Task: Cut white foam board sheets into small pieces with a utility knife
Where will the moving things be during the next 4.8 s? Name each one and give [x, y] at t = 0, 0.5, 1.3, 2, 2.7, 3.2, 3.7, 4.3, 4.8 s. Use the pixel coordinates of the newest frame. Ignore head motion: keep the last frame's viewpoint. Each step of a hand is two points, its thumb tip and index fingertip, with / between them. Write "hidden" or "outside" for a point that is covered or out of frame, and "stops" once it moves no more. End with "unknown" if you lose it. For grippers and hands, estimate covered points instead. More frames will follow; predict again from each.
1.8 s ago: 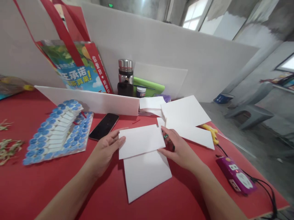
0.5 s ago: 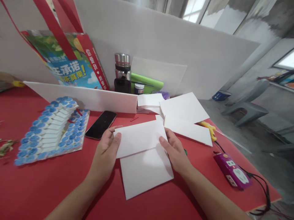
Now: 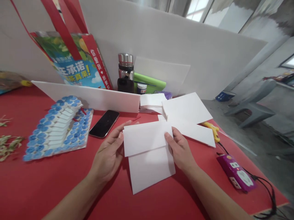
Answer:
large square white foam board: [150, 161] [151, 161] [150, 163] [147, 160] [149, 158] [152, 136] [156, 142] [146, 150] [145, 165]
small rectangular white foam piece: [147, 137] [147, 137] [150, 138] [148, 136] [150, 136] [158, 130] [159, 132] [148, 124] [143, 138]
right hand: [166, 133]/[162, 129] [167, 132]/[164, 128] [168, 131]/[165, 128] [167, 134]/[164, 128] [170, 136]/[168, 127] [178, 139]/[183, 132] [182, 140]/[184, 134] [174, 137]/[174, 129] [161, 136]/[159, 134]

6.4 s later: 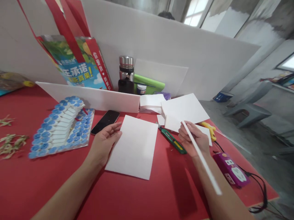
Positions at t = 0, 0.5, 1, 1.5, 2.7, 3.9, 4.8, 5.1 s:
large square white foam board: [134, 145] [127, 134] [153, 145] [145, 134] [142, 148] [136, 150] stops
small rectangular white foam piece: [200, 155] [162, 156] [162, 156] [162, 156] hidden [161, 128] stops
left hand: [126, 131]/[122, 124] [113, 125]/[109, 118] [138, 168]/[152, 169] [130, 130]/[134, 130] [119, 125]/[117, 120] [114, 124]/[115, 124] [106, 123]/[115, 117] [102, 125]/[117, 121]
right hand: [186, 125]/[183, 124] [175, 125]/[172, 122] [172, 135]/[163, 129] [161, 140]/[156, 131] unknown

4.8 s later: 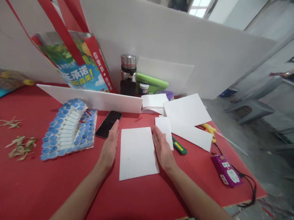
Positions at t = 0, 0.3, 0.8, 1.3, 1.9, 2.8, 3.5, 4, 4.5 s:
large square white foam board: [138, 152] [138, 151] [137, 151] [136, 152] [130, 164] [138, 149] [136, 144] stops
small rectangular white foam piece: [164, 132] [164, 132] [164, 132] [164, 132] [164, 132] [164, 132] [166, 133] [153, 133] [150, 133]
green utility knife: [177, 145] [177, 145] [177, 145] [177, 145] [177, 145] [177, 145] [174, 142] [165, 134] [174, 142]
left hand: [111, 129]/[118, 120] [107, 131]/[120, 123] [105, 133]/[119, 124] [116, 147]/[115, 134] [112, 181]/[106, 156] [141, 145]/[147, 136] [149, 163]/[145, 138] stops
right hand: [164, 134]/[155, 125] [159, 136]/[154, 126] [160, 135]/[152, 126] [169, 128]/[155, 122] [139, 145]/[142, 147] [138, 189]/[134, 179] [177, 148]/[172, 137] [165, 139]/[165, 130] [153, 145]/[157, 134]

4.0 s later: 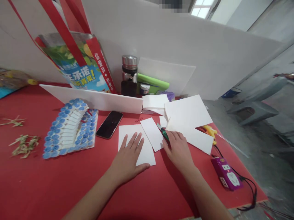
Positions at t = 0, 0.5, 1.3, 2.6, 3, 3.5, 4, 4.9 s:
large square white foam board: [136, 145] [136, 145] [136, 145] [138, 146] [135, 155] [140, 167] [147, 173] [146, 173]
small rectangular white foam piece: [153, 134] [150, 134] [166, 116] stops
green utility knife: [165, 136] [174, 143] [167, 137] [164, 146] [165, 146] [166, 144] [131, 132] [133, 135]
left hand: [149, 164]/[145, 140] [149, 165]/[145, 139] [150, 163]/[145, 139] [111, 151]/[120, 136] [113, 150]/[110, 141] [127, 155]/[132, 154] [134, 152]/[138, 154] [128, 155]/[129, 164]
right hand: [164, 141]/[165, 132] [153, 146]/[157, 135] [172, 145]/[169, 134] [160, 144]/[157, 144] [162, 144]/[159, 143] [162, 144]/[159, 146] unknown

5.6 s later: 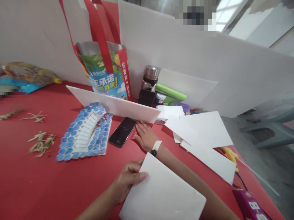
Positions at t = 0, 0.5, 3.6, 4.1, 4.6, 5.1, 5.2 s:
large square white foam board: [162, 195] [161, 200] [139, 176] [160, 183] [158, 169] [156, 157] [156, 157]
green utility knife: [155, 151] [154, 151] [137, 131] [151, 139] [168, 148] [184, 157] [183, 157]
left hand: [147, 174]/[147, 185] [146, 175]/[144, 184] [131, 157]/[133, 149] [151, 163]/[153, 164] unknown
right hand: [133, 135]/[135, 125] [146, 145]/[153, 132] outside [190, 169]/[182, 162] unknown

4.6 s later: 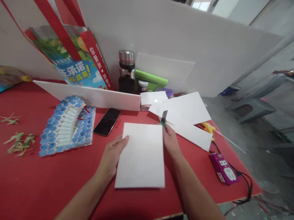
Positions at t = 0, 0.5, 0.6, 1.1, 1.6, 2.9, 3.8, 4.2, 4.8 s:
large square white foam board: [143, 150] [140, 141] [140, 141] [137, 140] [136, 143] stops
green utility knife: [150, 131] [166, 137] [165, 137] [161, 137] [162, 137] [160, 140] stops

